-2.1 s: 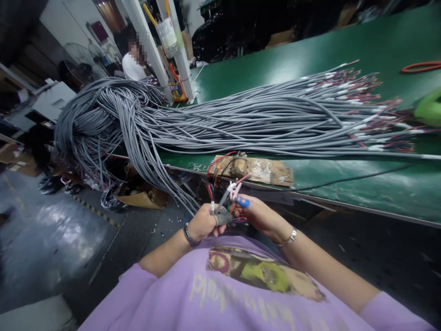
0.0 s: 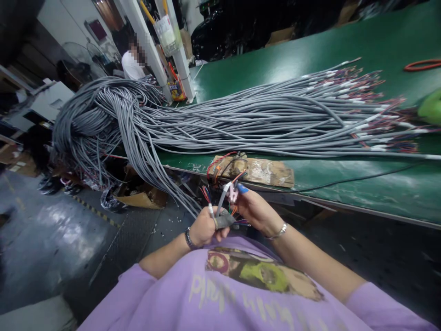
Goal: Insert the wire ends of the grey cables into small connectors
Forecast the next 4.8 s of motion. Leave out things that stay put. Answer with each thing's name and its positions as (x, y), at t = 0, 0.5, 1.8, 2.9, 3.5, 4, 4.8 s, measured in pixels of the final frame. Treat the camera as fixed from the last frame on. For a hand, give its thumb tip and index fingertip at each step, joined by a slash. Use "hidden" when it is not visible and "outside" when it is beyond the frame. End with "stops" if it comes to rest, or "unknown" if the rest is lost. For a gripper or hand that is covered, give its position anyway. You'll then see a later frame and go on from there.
left hand: (238, 215)/(227, 225) (236, 209)/(230, 219) (235, 208)/(232, 219) (236, 209)/(230, 218) (229, 212)/(225, 220) (234, 206)/(230, 215) (239, 220)/(230, 227)
right hand: (238, 183)/(231, 192) (236, 180)/(229, 190) (236, 183)/(229, 189) (233, 183)/(230, 187) (237, 181)/(229, 187) (234, 183)/(231, 187) (233, 211)/(235, 214)

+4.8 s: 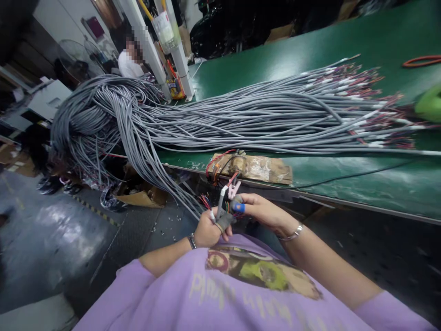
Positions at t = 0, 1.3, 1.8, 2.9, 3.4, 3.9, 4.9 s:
grey cable with coloured wire ends: (220, 204) (208, 200) (215, 203) (211, 202) (216, 198) stops
left hand: (237, 217)/(229, 224) (225, 207)/(223, 214) (231, 211)/(225, 219) (227, 207)/(222, 216) (233, 207)/(230, 217) (236, 204)/(232, 213) (237, 205)/(232, 214)
right hand: (232, 208)/(234, 211) (225, 206)/(230, 209) (220, 205)/(224, 210) (223, 206)/(228, 210) (239, 179)/(232, 193) unknown

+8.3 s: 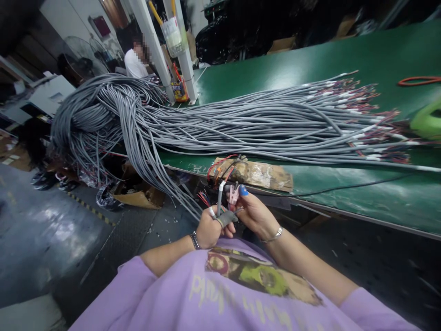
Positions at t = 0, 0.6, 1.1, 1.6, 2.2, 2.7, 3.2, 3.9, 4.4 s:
left hand: (237, 210)/(230, 218) (233, 211)/(229, 220) (232, 208)/(227, 217) (235, 208)/(228, 217) (234, 217)/(227, 226) (231, 212)/(226, 219) (230, 212)/(225, 220) (231, 211)/(229, 220) (236, 209)/(232, 217)
right hand: (238, 186)/(232, 194) (240, 183)/(231, 190) (239, 187)/(230, 190) (239, 186)/(229, 192) (229, 212)/(229, 216) (230, 217)/(227, 214) (227, 210)/(230, 214) (242, 190)/(235, 201) (235, 183)/(229, 190)

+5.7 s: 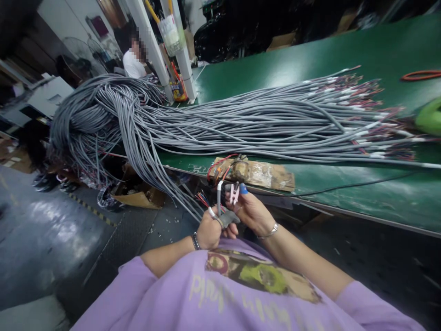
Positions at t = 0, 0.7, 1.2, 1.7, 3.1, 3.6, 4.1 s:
left hand: (237, 210)/(232, 217) (231, 210)/(228, 217) (230, 206)/(229, 216) (232, 207)/(231, 218) (231, 212)/(224, 219) (231, 215)/(225, 223) (238, 220)/(227, 221)
right hand: (234, 184)/(231, 189) (240, 187)/(232, 195) (236, 185)/(227, 192) (236, 186)/(228, 189) (229, 210)/(229, 212) (228, 211)/(233, 216) (224, 208)/(233, 216)

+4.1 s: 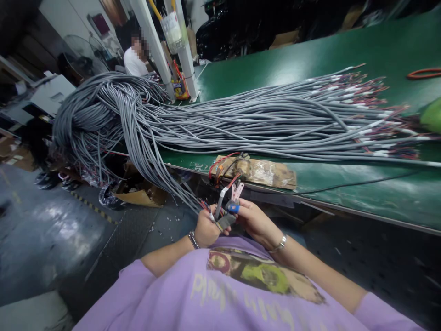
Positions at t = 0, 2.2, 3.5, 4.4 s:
grey cable with coloured wire ends: (219, 206) (258, 246) hidden hidden
grey cable with coloured wire ends: hidden hidden (213, 243) (217, 221)
left hand: (240, 218)/(229, 219) (254, 257)/(253, 250) (238, 246)/(241, 234) (243, 225)/(232, 229)
right hand: (226, 205)/(235, 214) (260, 249)/(255, 243) (244, 260)/(247, 262) (237, 225)/(238, 225)

